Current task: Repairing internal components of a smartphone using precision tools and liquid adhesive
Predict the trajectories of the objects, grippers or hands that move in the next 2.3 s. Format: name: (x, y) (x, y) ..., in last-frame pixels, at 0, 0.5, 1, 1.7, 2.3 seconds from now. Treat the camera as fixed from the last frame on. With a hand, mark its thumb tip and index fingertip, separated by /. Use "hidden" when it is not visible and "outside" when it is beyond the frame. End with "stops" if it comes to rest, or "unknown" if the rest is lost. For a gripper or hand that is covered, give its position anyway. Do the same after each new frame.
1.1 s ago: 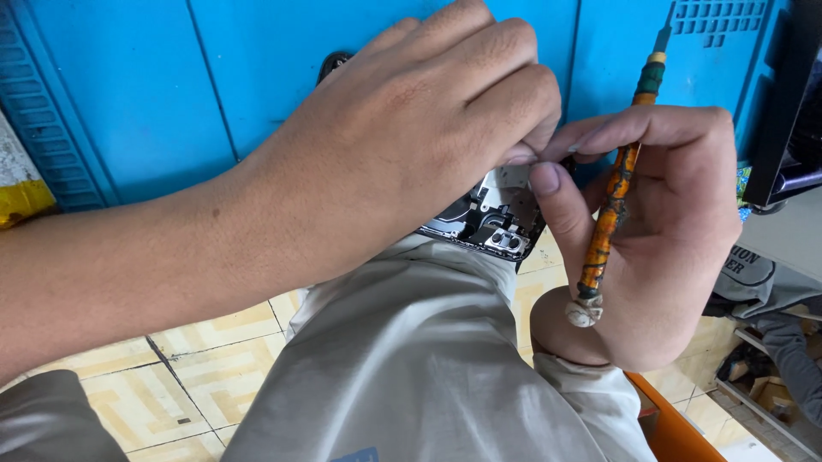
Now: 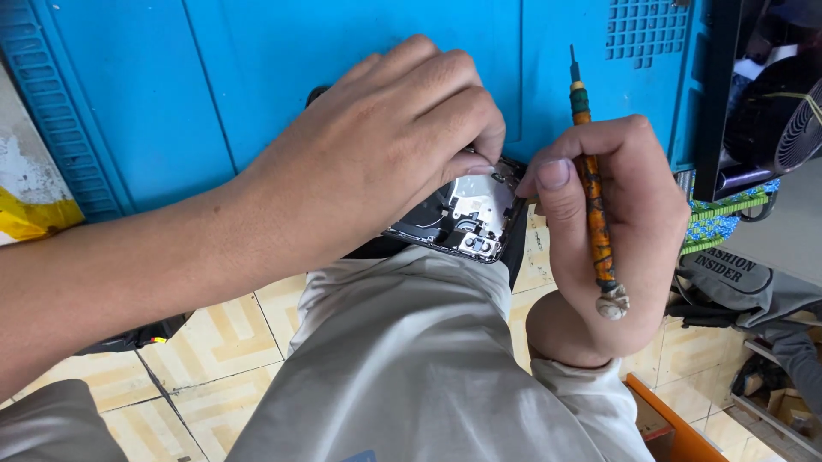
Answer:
orange and green precision screwdriver: (592, 190) (555, 185) (549, 190) stops
small metal phone component: (502, 175) (497, 175) (479, 174) (478, 182) (480, 183)
left hand: (495, 164)/(470, 155) (491, 172)/(480, 151) (478, 140)/(486, 133) (380, 145)/(425, 137) (418, 179)/(404, 149)
right hand: (552, 154)/(556, 163) (472, 179)/(519, 168) (479, 180)/(516, 178) (472, 188)/(506, 188) (479, 183)/(510, 183)

